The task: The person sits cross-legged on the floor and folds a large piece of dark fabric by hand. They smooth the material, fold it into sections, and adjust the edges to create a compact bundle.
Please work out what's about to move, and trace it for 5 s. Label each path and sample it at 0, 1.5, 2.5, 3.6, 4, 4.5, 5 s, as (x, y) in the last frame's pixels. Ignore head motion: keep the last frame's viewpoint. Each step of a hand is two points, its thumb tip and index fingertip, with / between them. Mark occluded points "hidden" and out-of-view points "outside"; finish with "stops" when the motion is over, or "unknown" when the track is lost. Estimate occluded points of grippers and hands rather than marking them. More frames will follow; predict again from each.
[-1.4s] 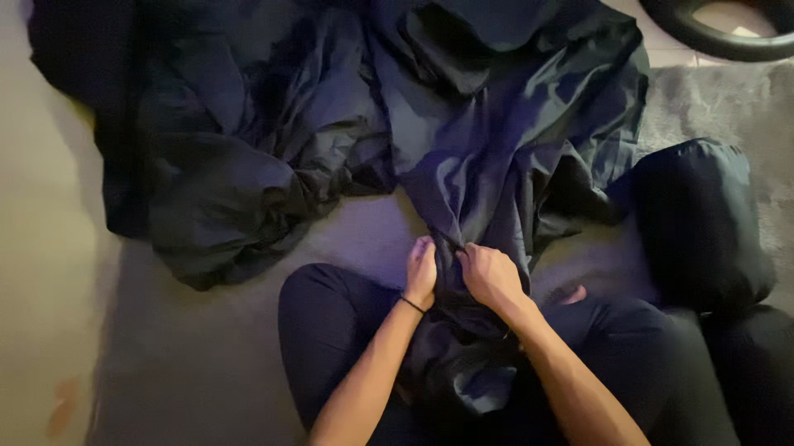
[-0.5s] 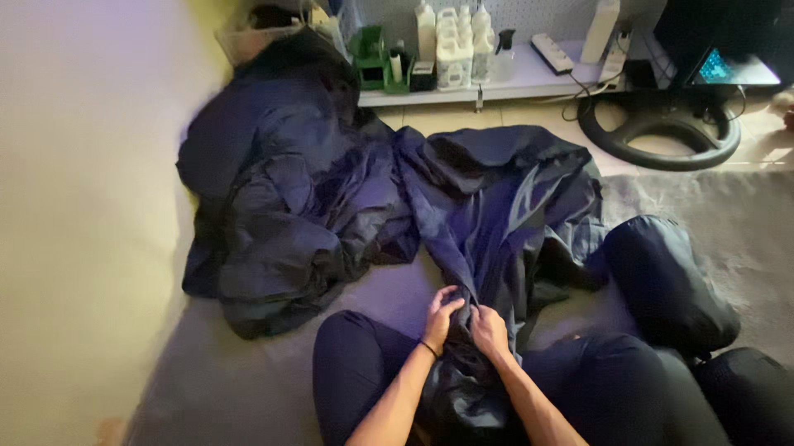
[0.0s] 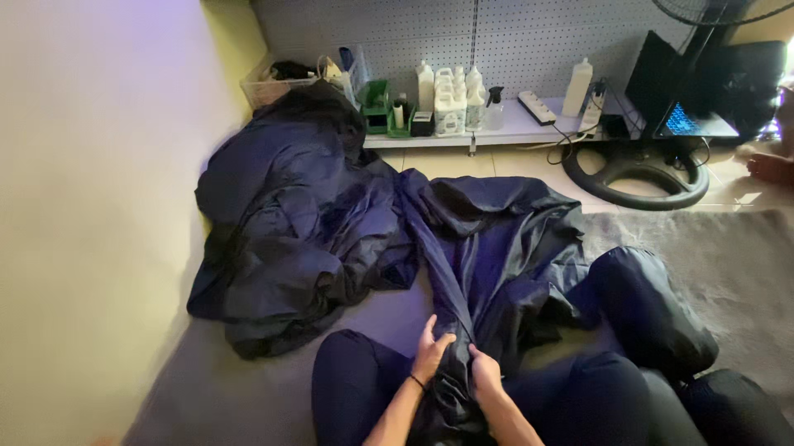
dark navy nylon fabric with zipper: (490, 266) (485, 272) (488, 275) (511, 292) (502, 299) (497, 299) (493, 300)
left hand: (457, 336)/(437, 314) (445, 326)/(446, 344) (434, 249)/(440, 249) (500, 316)/(495, 325) (454, 324)/(454, 341) (447, 332)/(441, 345) (464, 340)/(459, 359)
right hand: (468, 346)/(465, 354) (472, 332)/(479, 346) (471, 366)/(484, 381) (507, 340)/(509, 340) (487, 356)/(474, 340) (466, 345)/(461, 353) (488, 340)/(486, 346)

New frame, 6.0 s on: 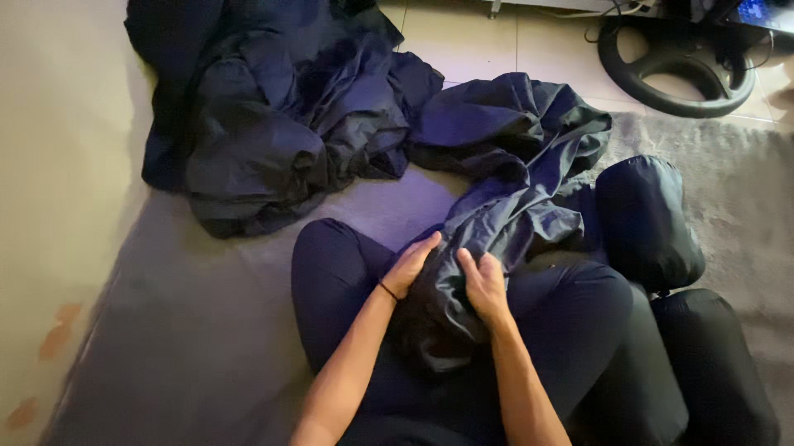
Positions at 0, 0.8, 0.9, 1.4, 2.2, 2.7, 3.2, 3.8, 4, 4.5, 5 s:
dark navy nylon fabric with zipper: (499, 204) (500, 205) (500, 204) (502, 206) (493, 210) (505, 220) (527, 133) (514, 180) (518, 181) (520, 191) (513, 192)
left hand: (449, 242)/(460, 251) (473, 281)/(464, 285) (466, 265)/(459, 274) (464, 243)/(468, 239) (461, 78)/(443, 58) (526, 165)/(506, 165) outside (468, 208)/(456, 201) (468, 222)/(450, 215) (479, 269)/(468, 270) (458, 252)/(452, 271)
right hand: (466, 251)/(465, 269) (488, 241)/(483, 256) (481, 244)/(475, 259) (484, 249)/(478, 273) (435, 359)/(458, 356) (435, 345)/(465, 346) (492, 261)/(484, 254) (475, 260)/(470, 253) (470, 272)/(470, 259) (498, 248)/(484, 247) (484, 239)/(475, 252)

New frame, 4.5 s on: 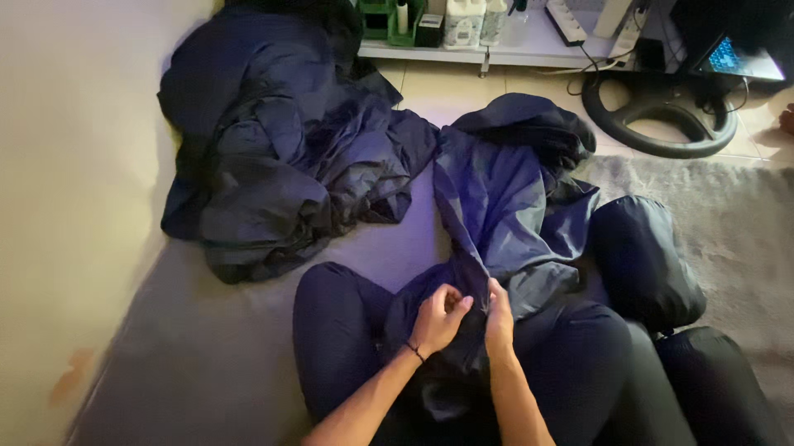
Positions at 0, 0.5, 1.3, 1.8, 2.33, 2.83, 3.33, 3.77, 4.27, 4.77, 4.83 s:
dark navy nylon fabric with zipper: (506, 229) (500, 231) (493, 234) (494, 231) (498, 229) (496, 230) (491, 228) (489, 233) (489, 241) (485, 232) (485, 239)
left hand: (470, 305)/(461, 307) (449, 289)/(445, 308) (437, 279)/(441, 301) (432, 270)/(431, 272) (458, 300)/(454, 310) (435, 274)/(435, 284) (455, 298)/(452, 302) (445, 278)/(449, 279) (436, 190)/(442, 189) (516, 129)/(508, 104) (514, 150)/(505, 127)
right hand: (489, 285)/(476, 284) (476, 276)/(469, 289) (447, 302)/(462, 303) (448, 295)/(452, 306) (469, 293)/(470, 300) (467, 292)/(468, 301) (463, 290)/(467, 304) (447, 302)/(454, 317) (426, 395)/(443, 394) (474, 304)/(467, 318) (478, 300)/(469, 313)

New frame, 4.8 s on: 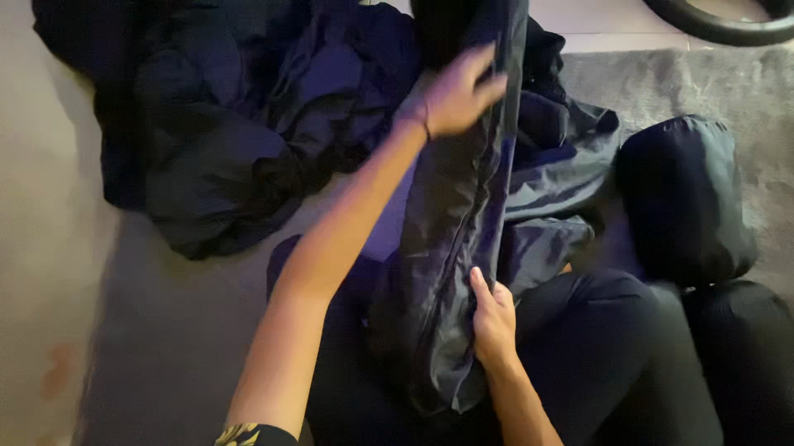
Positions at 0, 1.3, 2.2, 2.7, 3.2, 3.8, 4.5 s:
dark navy nylon fabric with zipper: (484, 198) (469, 206) (470, 210) (464, 215) (466, 218) stops
left hand: (524, 76)/(513, 35) (413, 253)/(413, 262) (434, 285)/(435, 279) (407, 244)/(411, 254) (425, 264)/(430, 278) (417, 258)/(414, 274) (391, 246)/(388, 271)
right hand: (474, 276)/(464, 291) (460, 278)/(465, 278) (459, 274)/(460, 282) (416, 299)/(424, 304) (469, 271)/(467, 281) (441, 277)/(442, 292) (493, 259)/(493, 271)

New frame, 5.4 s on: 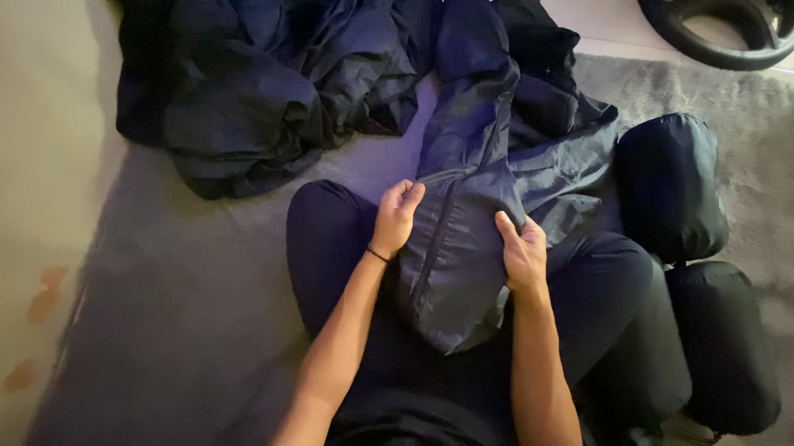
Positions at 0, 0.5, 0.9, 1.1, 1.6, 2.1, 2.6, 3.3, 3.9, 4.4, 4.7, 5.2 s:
left hand: (424, 189)/(420, 207) (418, 187)/(404, 191) (429, 194)/(430, 199) (447, 215)/(450, 215) (457, 251)/(450, 258) (453, 207)/(448, 224) (471, 265)/(460, 227) (449, 217)/(453, 228) (453, 227)/(449, 234) (463, 225)/(448, 233) (457, 208)/(442, 228) (433, 198)/(421, 220)
right hand: (498, 213)/(498, 227) (457, 239)/(459, 248) (446, 267)/(452, 273) (484, 230)/(481, 239) (502, 213)/(496, 234) (459, 226)/(458, 247) (496, 223)/(500, 224) (452, 229)/(456, 234) (478, 226)/(477, 231) (473, 223)/(472, 227) (472, 222)/(470, 234) (470, 225)/(468, 237)

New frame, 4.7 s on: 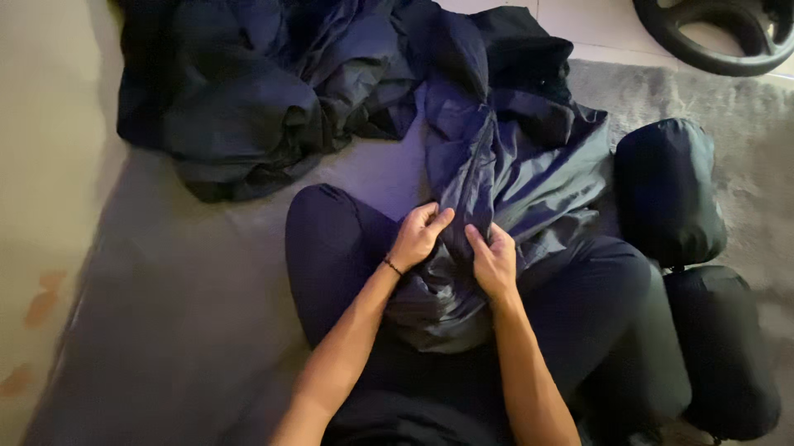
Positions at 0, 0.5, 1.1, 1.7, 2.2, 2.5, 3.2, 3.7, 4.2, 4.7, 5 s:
left hand: (453, 213)/(439, 233) (430, 203)/(418, 225) (413, 191)/(414, 211) (459, 219)/(441, 214) (462, 227)/(462, 233) (448, 213)/(445, 219) (450, 211)/(453, 221) (432, 198)/(432, 215) (457, 212)/(461, 225) (446, 215)/(428, 217) (470, 246)/(467, 227)
right hand: (468, 227)/(467, 239) (466, 230)/(465, 242) (450, 246)/(461, 262) (464, 240)/(465, 247) (521, 221)/(501, 226) (478, 230)/(479, 230) (440, 273)/(447, 264) (491, 239)/(481, 245) (500, 223)/(496, 229) (516, 226)/(529, 233) (512, 228)/(508, 231)

